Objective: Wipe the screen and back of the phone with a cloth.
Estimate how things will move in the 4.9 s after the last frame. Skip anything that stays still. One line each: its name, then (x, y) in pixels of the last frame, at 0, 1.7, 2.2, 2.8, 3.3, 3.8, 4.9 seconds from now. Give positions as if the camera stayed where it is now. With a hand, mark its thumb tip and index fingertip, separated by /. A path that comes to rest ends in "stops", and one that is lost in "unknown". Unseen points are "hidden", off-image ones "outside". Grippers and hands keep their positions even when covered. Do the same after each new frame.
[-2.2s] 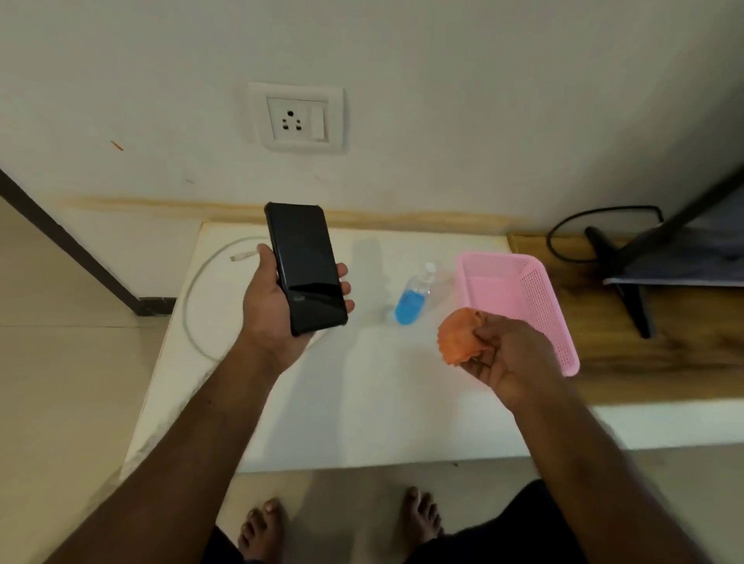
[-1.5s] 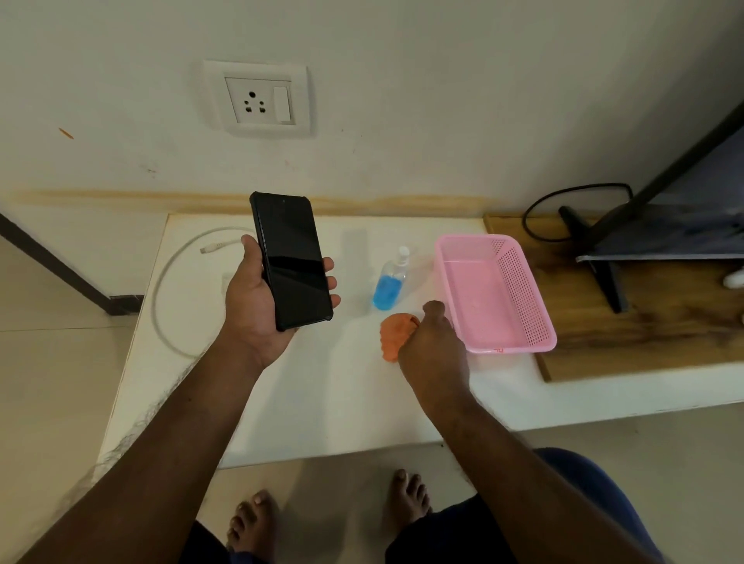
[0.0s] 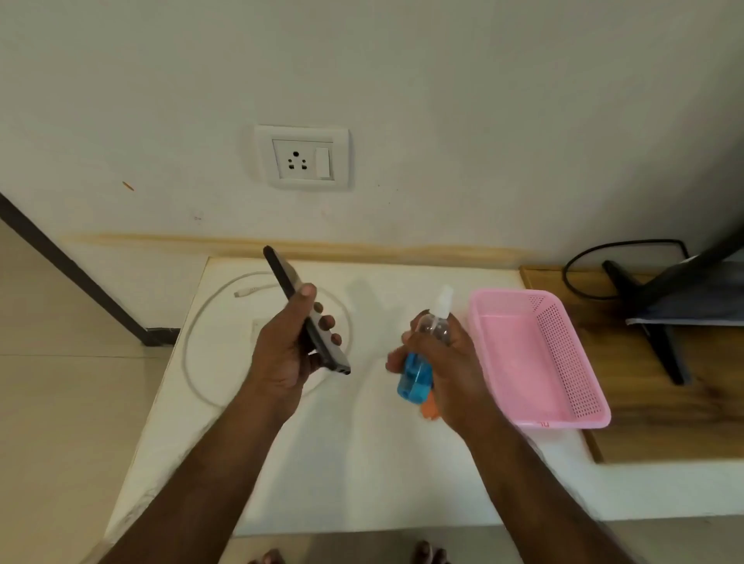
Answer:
black smartphone: (309, 316) hidden (307, 341) (326, 347) (322, 347) (331, 354) (289, 331)
spray bottle of blue liquid: (424, 352) hidden (429, 366) (428, 359) (397, 364) (406, 357) (392, 375)

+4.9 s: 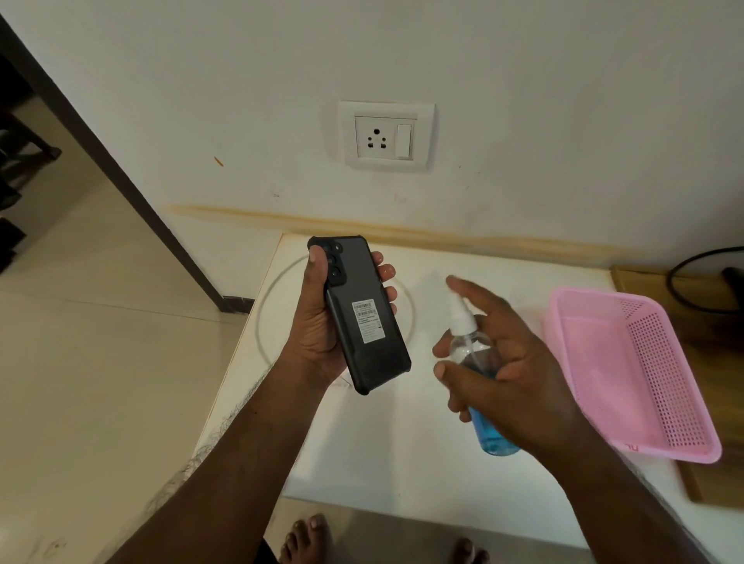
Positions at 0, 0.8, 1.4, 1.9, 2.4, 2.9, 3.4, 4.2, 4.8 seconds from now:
black smartphone: (362, 313) (373, 319) (375, 320) (375, 324) (371, 324) (369, 322) (387, 332) (384, 340) (398, 339)
orange cloth: (505, 394) (505, 394) (505, 394) (494, 395) (483, 401) (463, 346) (460, 252) (391, 272) (418, 278)
spray bottle of blue liquid: (479, 372) (513, 326) (505, 320) stops
left hand: (332, 250)/(385, 262) (336, 252)/(407, 267) (338, 254)/(410, 268) (337, 257)/(414, 273) (336, 259)/(411, 274) (332, 254)/(407, 270) (366, 257)/(428, 282) (381, 268)/(421, 276) (378, 274)/(432, 282)
right hand: (437, 367)/(452, 288) (486, 321)/(515, 291) (476, 345)/(536, 291) (505, 383)/(514, 374) (494, 392)/(504, 391) (475, 346)/(464, 331) (468, 257)/(461, 237) (400, 295)/(391, 256) (449, 300)/(426, 266)

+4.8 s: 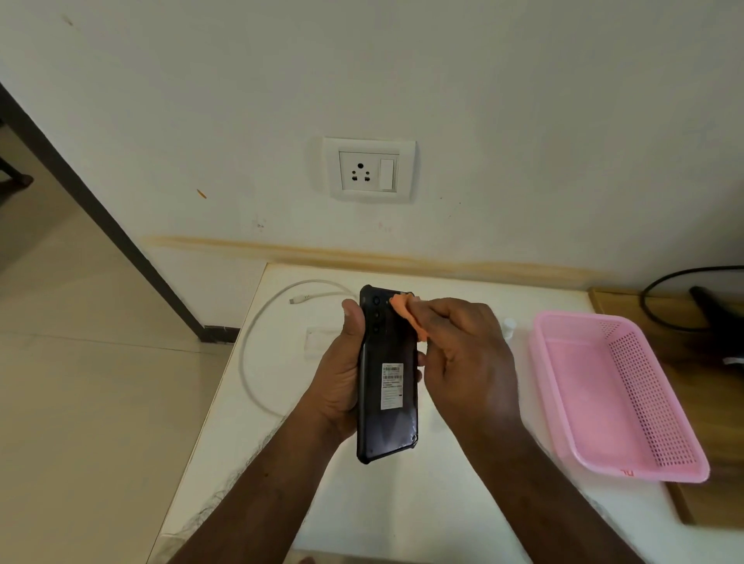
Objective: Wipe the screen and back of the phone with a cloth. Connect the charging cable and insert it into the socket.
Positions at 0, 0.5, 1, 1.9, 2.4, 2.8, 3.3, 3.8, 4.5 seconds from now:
black smartphone: (388, 373) (371, 358) (355, 344) (348, 346) (367, 357) (399, 380) (360, 351) (380, 369) (413, 405)
orange cloth: (407, 313) (349, 354) (345, 377) (366, 407) (388, 374) (407, 353) (500, 437) (494, 431) (509, 407)
right hand: (438, 333)/(414, 298) (373, 373)/(343, 355) (366, 406)/(336, 385) (383, 409)/(362, 399) (405, 368)/(391, 354) (416, 351)/(405, 343) (491, 425)/(477, 425) (483, 425)/(491, 416) (432, 381)/(408, 374)

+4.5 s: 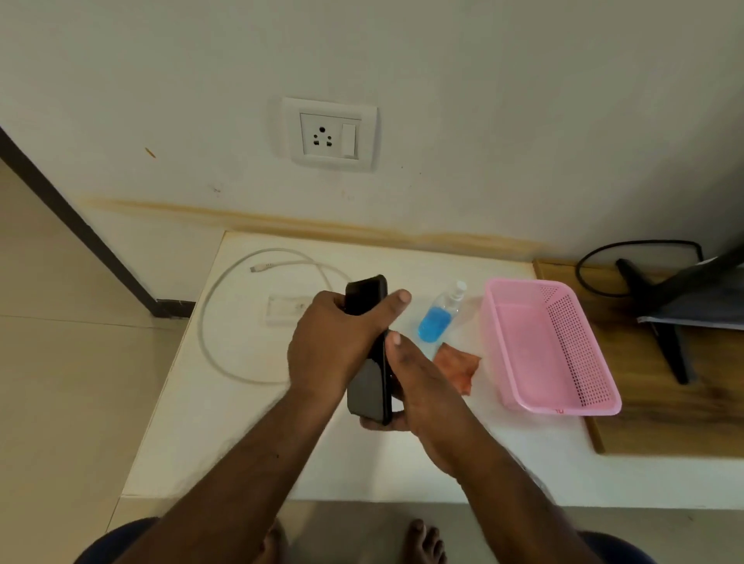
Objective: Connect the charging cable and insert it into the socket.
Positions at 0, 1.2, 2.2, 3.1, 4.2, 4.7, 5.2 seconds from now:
black smartphone: (371, 355) (396, 380) (395, 385) (393, 396) stops
white charging cable: (202, 343) (202, 343) (202, 343) (202, 343) (202, 341) (181, 349) (141, 391)
left hand: (405, 291)/(360, 309) (379, 347)/(373, 359) (381, 349)/(369, 347) (323, 290)/(312, 293) (296, 319)/(283, 291) (284, 260)/(286, 264) (247, 220)/(281, 225)
right hand: (389, 333)/(367, 330) (408, 343)/(410, 372) (406, 359)/(416, 364) (419, 335)/(422, 347) (330, 267)/(328, 258) (322, 248)/(318, 242) (302, 308)/(300, 309)

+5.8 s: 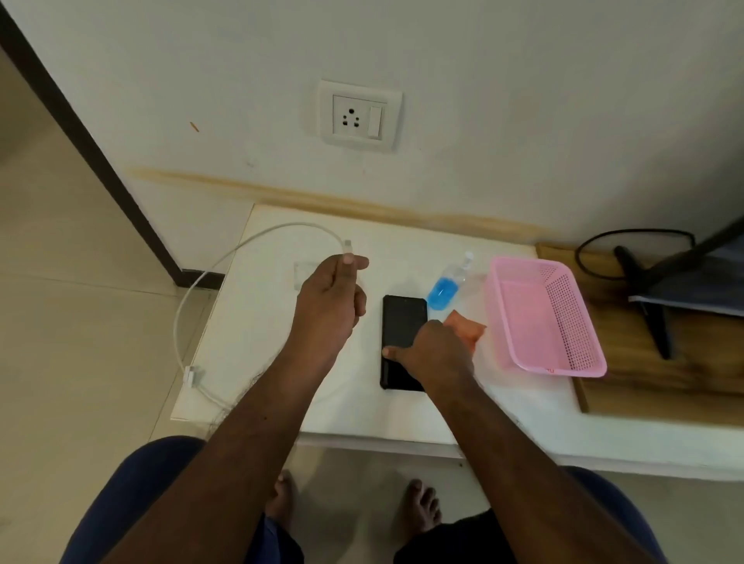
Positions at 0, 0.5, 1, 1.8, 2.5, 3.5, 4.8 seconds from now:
black smartphone: (401, 337) (401, 303) (461, 222) (446, 233) (442, 232) (385, 291) (360, 284)
white charging cable: (179, 355) (189, 345) (217, 333) (225, 338) (216, 347) (195, 364) (195, 364)
white charger adapter: (306, 276) (306, 276) (306, 276) (306, 276) (306, 276) (319, 276) (313, 244)
left hand: (344, 253)/(367, 263) (356, 262)/(376, 263) (402, 271)/(416, 275) (406, 265)/(420, 275) (393, 284)/(402, 290) (316, 291)/(307, 265) (324, 255)/(300, 231)
right hand: (380, 344)/(423, 346) (409, 283)/(410, 297) (479, 219)/(465, 217) (464, 230)/(454, 228) (449, 236)/(440, 236) (394, 283)/(399, 291) (361, 260)/(372, 258)

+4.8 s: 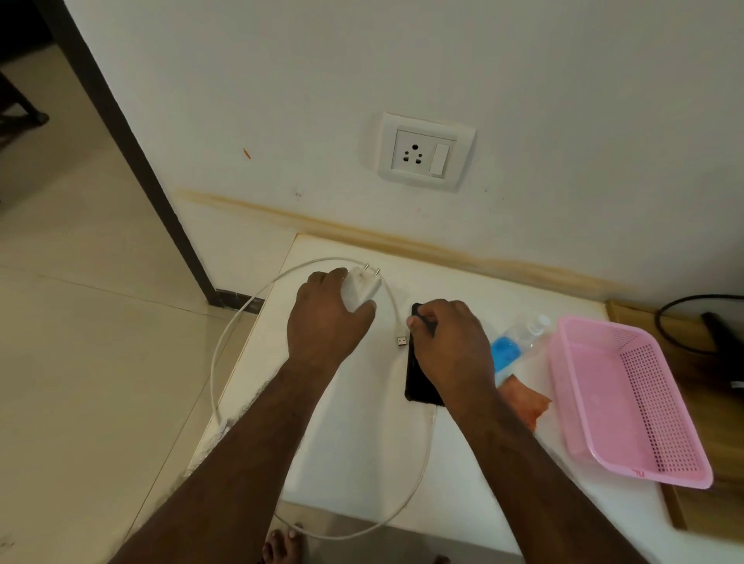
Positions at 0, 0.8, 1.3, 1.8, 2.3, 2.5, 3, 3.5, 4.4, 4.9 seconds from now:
white charging cable: (217, 416) (212, 412) (193, 427) (195, 430) (199, 436) (204, 438) (205, 435) (209, 423) (206, 436) (199, 424)
white charger adapter: (359, 287) (382, 271) (419, 284) (438, 304) (473, 289) (472, 286) (470, 277) (474, 268) (468, 281) (469, 231)
left hand: (370, 302)/(346, 272) (393, 289)/(364, 246) (433, 307)/(409, 261) (456, 324)/(434, 274) (429, 299)/(426, 293) (430, 286)/(427, 286) (424, 282)/(429, 278) (419, 279)/(427, 276) (430, 289)/(433, 288) (420, 272)/(400, 249)
right hand: (412, 311)/(423, 308) (382, 301)/(386, 314) (410, 309)/(401, 303) (442, 297)/(417, 304) (480, 279)/(440, 291) (487, 275)/(443, 287) (487, 261)/(442, 275) (489, 257)/(444, 273) (469, 282)/(452, 278) (467, 233)/(457, 233)

